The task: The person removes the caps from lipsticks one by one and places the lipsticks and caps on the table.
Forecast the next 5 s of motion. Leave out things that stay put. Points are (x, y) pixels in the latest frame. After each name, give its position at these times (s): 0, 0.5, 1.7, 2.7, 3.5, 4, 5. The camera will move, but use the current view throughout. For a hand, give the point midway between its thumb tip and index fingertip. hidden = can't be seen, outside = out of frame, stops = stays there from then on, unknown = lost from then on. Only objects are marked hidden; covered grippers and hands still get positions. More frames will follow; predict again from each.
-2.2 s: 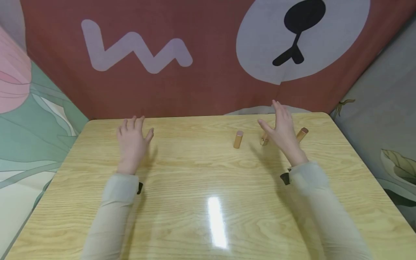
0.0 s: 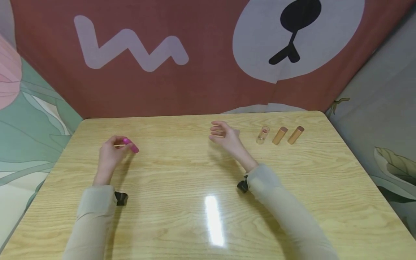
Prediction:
pink lipstick body: (135, 149) (148, 146) (176, 145) (182, 140) (189, 142) stops
pink lipstick cap: (127, 142) (139, 141) (166, 141) (176, 133) (184, 131) stops
left hand: (130, 141) (141, 141) (167, 140) (180, 133) (187, 129) (189, 129) (187, 126)
right hand: (213, 129) (205, 132) (183, 141) (181, 140) (187, 139) (189, 139) (191, 141)

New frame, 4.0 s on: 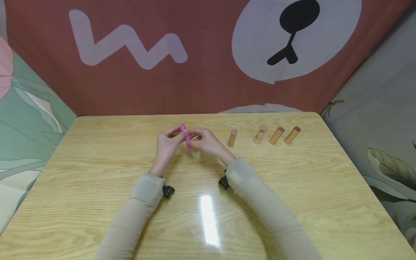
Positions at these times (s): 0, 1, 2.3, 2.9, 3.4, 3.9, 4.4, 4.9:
pink lipstick cap: (183, 129) (181, 127) (174, 137) (169, 140) (169, 143) stops
left hand: (187, 128) (184, 125) (176, 133) (172, 137) (171, 141) (172, 143) stops
right hand: (187, 138) (189, 140) (193, 136) (193, 139) (195, 141) stops

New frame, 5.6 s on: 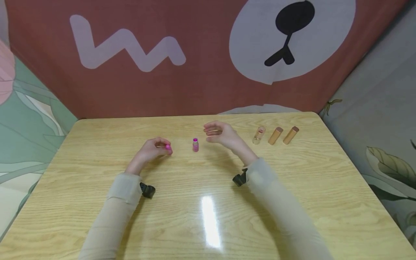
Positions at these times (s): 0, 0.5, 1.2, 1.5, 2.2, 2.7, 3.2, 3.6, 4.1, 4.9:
rose-gold lipstick body: (230, 143) (230, 143) (230, 143) (230, 143) (230, 143) (230, 143) (230, 142) (226, 137) (216, 139) (204, 148)
rose-gold lipstick cap: (233, 134) (233, 134) (233, 134) (233, 134) (233, 134) (232, 133) (233, 132) (230, 127) (221, 127) (207, 136)
left hand: (172, 148) (172, 148) (173, 149) (173, 148) (173, 148) (172, 146) (170, 138) (176, 134) (192, 139) (206, 144)
right hand: (207, 133) (227, 126) (238, 130) (237, 132) (234, 133) (233, 134) (234, 132) (232, 126) (224, 126) (209, 133)

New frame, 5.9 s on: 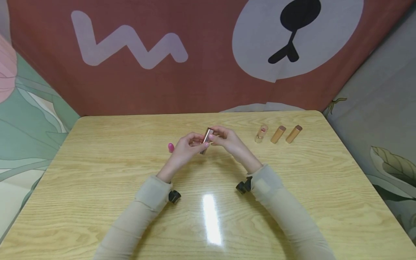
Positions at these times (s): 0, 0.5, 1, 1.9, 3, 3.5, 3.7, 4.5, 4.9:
rose-gold lipstick body: (204, 147) (203, 148) (204, 147) (192, 138) (170, 135) (163, 136) (161, 137) (158, 142) (157, 143)
rose-gold lipstick cap: (208, 134) (208, 134) (212, 133) (219, 130) (221, 133) (222, 135) (222, 135) (222, 139) (222, 140)
left hand: (209, 142) (209, 143) (210, 143) (197, 136) (174, 132) (166, 132) (163, 133) (159, 136) (159, 137)
right hand: (210, 133) (210, 133) (214, 131) (221, 126) (222, 133) (222, 135) (222, 136) (222, 140) (222, 140)

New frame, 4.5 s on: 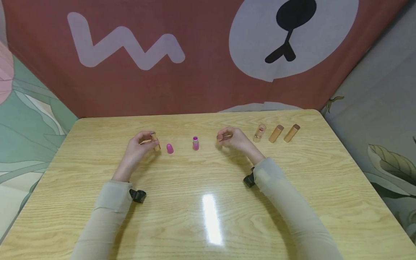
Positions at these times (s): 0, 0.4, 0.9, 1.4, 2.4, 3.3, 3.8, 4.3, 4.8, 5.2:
right hand: (220, 140) (220, 140) (221, 141) (221, 142) (223, 142) (224, 139) (234, 132) (252, 122) (262, 122) (266, 124)

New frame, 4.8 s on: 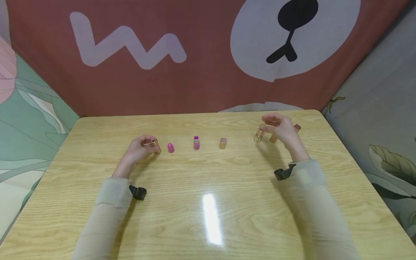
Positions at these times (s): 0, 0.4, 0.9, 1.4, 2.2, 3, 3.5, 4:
gold lipstick with clear cap: (259, 134) (259, 134) (259, 133) (257, 133) (252, 131) (236, 130) (222, 139) (216, 144)
left hand: (158, 144) (159, 144) (159, 144) (159, 143) (157, 136) (166, 130) (192, 138) (211, 147)
right hand: (263, 122) (266, 125) (264, 127) (261, 129) (260, 123) (244, 123) (229, 130) (222, 135)

